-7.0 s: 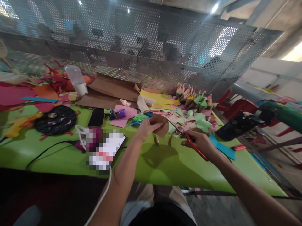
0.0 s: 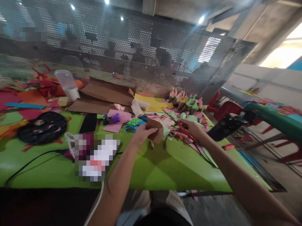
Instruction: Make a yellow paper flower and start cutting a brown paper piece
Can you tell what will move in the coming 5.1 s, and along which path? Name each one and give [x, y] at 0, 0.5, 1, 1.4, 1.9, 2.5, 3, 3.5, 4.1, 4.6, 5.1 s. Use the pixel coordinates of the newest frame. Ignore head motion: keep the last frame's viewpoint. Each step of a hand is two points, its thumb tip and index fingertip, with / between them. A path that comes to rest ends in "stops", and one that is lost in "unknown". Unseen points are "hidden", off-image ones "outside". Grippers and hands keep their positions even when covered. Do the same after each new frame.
small brown paper piece: hidden [153, 125] [155, 124] [158, 125] [160, 124] [162, 122] [164, 123] [163, 125] [163, 125] [166, 125] [167, 124]
red-handled scissors: [180, 125] [177, 115] stops
right hand: [173, 128]/[173, 124] [179, 114]/[176, 109] [157, 132]/[157, 130] [158, 131]/[158, 131] [160, 128]/[161, 132] [162, 126]/[163, 128] [167, 124]/[169, 128] [166, 123]/[166, 128] [166, 123]/[166, 129] [171, 121]/[169, 125] [172, 120]/[170, 125]

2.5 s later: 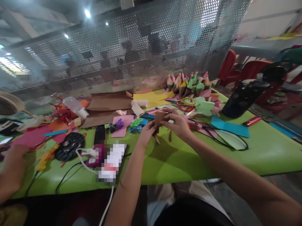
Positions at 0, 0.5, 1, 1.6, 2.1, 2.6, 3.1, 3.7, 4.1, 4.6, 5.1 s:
left hand: [160, 124]/[160, 124] [159, 122]/[161, 120] [159, 126]/[161, 117] [160, 126]/[159, 116] [162, 125]/[161, 124] [160, 123]/[160, 128] [159, 123]/[159, 127] [160, 124]/[160, 128] [158, 125]/[160, 128] [159, 124]/[158, 127] [158, 121]/[160, 128]
right hand: [159, 121]/[162, 123] [165, 117]/[168, 121] [164, 117]/[166, 122] [163, 117]/[166, 123] [167, 113]/[168, 118] [168, 113]/[169, 117] [169, 113]/[169, 117] [166, 116]/[167, 120] [170, 113]/[170, 117] [168, 114]/[169, 118] [167, 116]/[167, 119]

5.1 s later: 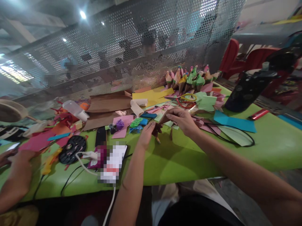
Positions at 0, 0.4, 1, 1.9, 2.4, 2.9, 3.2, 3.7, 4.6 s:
left hand: [157, 121]/[160, 128] [161, 122]/[161, 130] stops
right hand: [166, 115]/[167, 118] [166, 115]/[167, 119] [166, 115]/[167, 120] [166, 115]/[169, 119] [162, 119]/[163, 121] [165, 115]/[165, 118] [163, 116]/[163, 116] [159, 124]/[160, 125] [161, 120]/[164, 122]

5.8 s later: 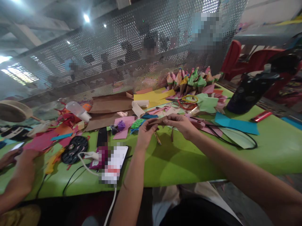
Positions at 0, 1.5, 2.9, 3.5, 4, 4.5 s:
small brown paper piece: [161, 121] [163, 125] [169, 140] [170, 126] [165, 123] [172, 127]
left hand: [159, 125]/[156, 119] [156, 121]/[154, 126] [161, 138]/[160, 139] [166, 133]/[162, 134] [161, 128]/[161, 137] [167, 132]/[170, 135]
right hand: [162, 121]/[166, 124] [160, 131]/[163, 127] [171, 142]/[173, 141] [166, 133]/[170, 126] [171, 128]/[175, 121] [172, 132]/[178, 130]

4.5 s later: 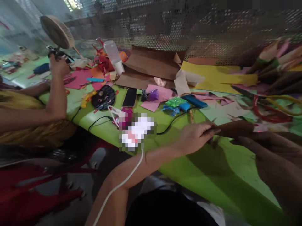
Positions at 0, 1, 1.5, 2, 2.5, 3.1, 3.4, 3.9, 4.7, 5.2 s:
small brown paper piece: [235, 130] [239, 127] [234, 128] [233, 136] [237, 134] [241, 137] [240, 137] [237, 139] [228, 128] [230, 132]
left hand: [218, 131]/[218, 136] [226, 132]/[216, 139] [229, 134]/[217, 137] [225, 132]/[216, 129] [221, 126]/[207, 132] [222, 127]/[210, 134] [218, 128]/[208, 136] [226, 134]/[208, 142] [213, 123]/[201, 132] [211, 128]/[202, 134]
right hand: [236, 137]/[243, 138] [238, 133]/[234, 132] [232, 133]/[237, 136] [240, 138]/[234, 130] [248, 138]/[245, 134] [248, 141]/[247, 136] [249, 141]/[247, 137] [241, 140]/[237, 135] [239, 134]/[238, 135] [235, 133]/[234, 141]

